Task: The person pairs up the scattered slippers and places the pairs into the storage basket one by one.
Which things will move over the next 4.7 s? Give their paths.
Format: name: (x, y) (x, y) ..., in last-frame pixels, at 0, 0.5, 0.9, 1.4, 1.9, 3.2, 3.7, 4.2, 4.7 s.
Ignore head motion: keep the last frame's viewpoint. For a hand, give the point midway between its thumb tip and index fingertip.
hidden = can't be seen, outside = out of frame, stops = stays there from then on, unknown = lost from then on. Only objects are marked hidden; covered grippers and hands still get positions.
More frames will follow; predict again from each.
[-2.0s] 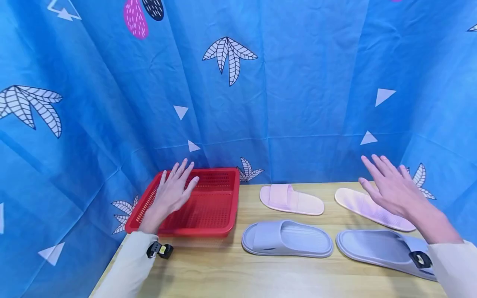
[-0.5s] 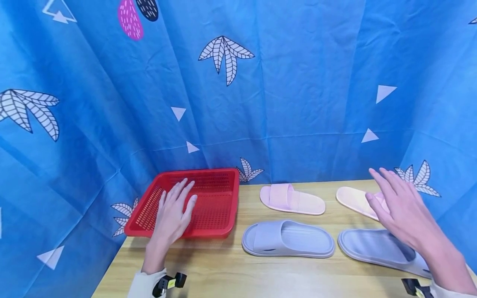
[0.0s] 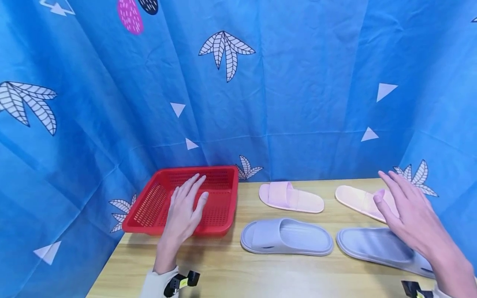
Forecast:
left hand: (204, 188) (221, 185) (236, 186) (250, 194) (261, 201) (278, 216) (280, 219) (282, 228) (281, 233)
right hand: (377, 184) (384, 187) (390, 189) (388, 194) (388, 202) (387, 228) (383, 235) (384, 244) (384, 247)

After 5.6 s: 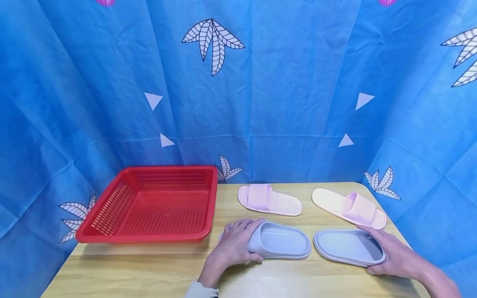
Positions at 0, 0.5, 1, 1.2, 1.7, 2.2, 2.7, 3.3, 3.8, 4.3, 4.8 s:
gray slipper: (265, 241) (264, 241) (264, 240) (264, 237) (266, 234) (267, 231) (267, 227) (262, 219) (253, 209) (245, 198) (243, 197)
gray slipper: (365, 250) (366, 250) (370, 246) (371, 244) (372, 239) (374, 233) (375, 228) (374, 218) (373, 212) (371, 204) (372, 198)
left hand: (262, 239) (262, 239) (261, 237) (262, 235) (263, 233) (265, 232) (265, 229) (259, 220) (251, 210) (241, 200) (238, 200)
right hand: (360, 249) (361, 250) (364, 247) (366, 245) (367, 240) (367, 233) (367, 227) (366, 219) (365, 212) (364, 206) (364, 200)

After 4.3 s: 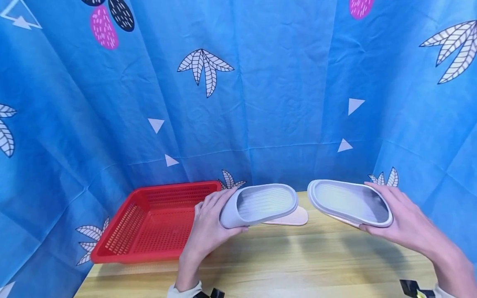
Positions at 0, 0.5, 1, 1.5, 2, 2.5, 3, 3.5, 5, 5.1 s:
gray slipper: (368, 205) (368, 199) (367, 199) (362, 199) (359, 200) (356, 201) (351, 202) (346, 204) (336, 209) (335, 208)
right hand: (361, 208) (361, 201) (361, 202) (356, 202) (353, 203) (352, 203) (347, 204) (342, 206) (330, 212) (330, 212)

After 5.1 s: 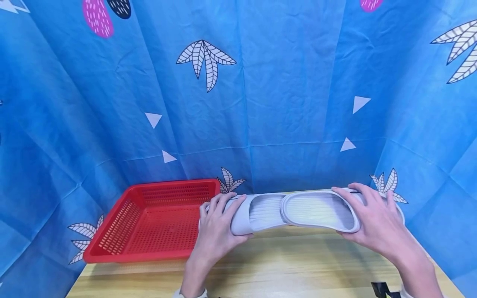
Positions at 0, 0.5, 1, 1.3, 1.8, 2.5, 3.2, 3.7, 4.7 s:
gray slipper: (250, 214) (253, 216) (255, 217) (257, 218) (258, 220) stops
gray slipper: (340, 210) (335, 213) (331, 214) (328, 216) (322, 218) (311, 226) (310, 227) (312, 227) (315, 226)
left hand: (247, 217) (249, 219) (251, 219) (254, 220) (256, 222) (258, 222) stops
right hand: (335, 214) (329, 216) (325, 218) (321, 220) (316, 222) (303, 227) (304, 230) (307, 229) (308, 227)

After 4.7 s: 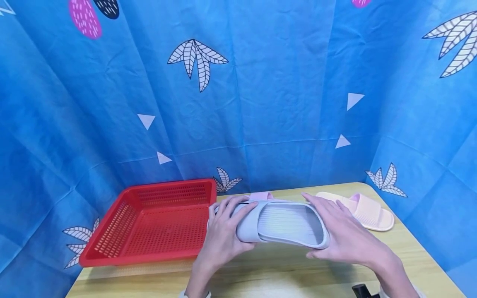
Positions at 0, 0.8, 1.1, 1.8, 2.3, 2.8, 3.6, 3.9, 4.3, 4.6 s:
gray slipper: (310, 224) (303, 220) (302, 222) (299, 221) (296, 221) (292, 220) (289, 221) stops
left hand: (256, 224) (251, 223) (251, 223) (254, 222) (255, 223) (247, 221) (251, 222) (254, 223) (257, 224) (258, 224)

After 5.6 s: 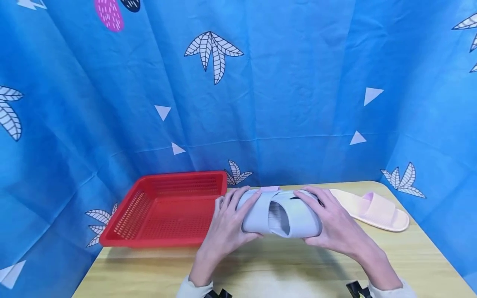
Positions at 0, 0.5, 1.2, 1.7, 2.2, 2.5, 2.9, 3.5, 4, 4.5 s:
gray slipper: (263, 214) (262, 210) (261, 208) (257, 208) (244, 202) (227, 200) (207, 197) (180, 198) (165, 207) (158, 217)
gray slipper: (287, 214) (284, 212) (282, 211) (279, 210) (263, 205) (246, 203) (225, 199) (195, 196) (177, 202) (171, 212)
left hand: (257, 216) (227, 215) (184, 224) (164, 235) (161, 238) stops
right hand: (296, 217) (295, 215) (293, 215) (289, 213) (274, 209) (257, 206) (236, 201) (205, 197) (188, 202) (180, 214)

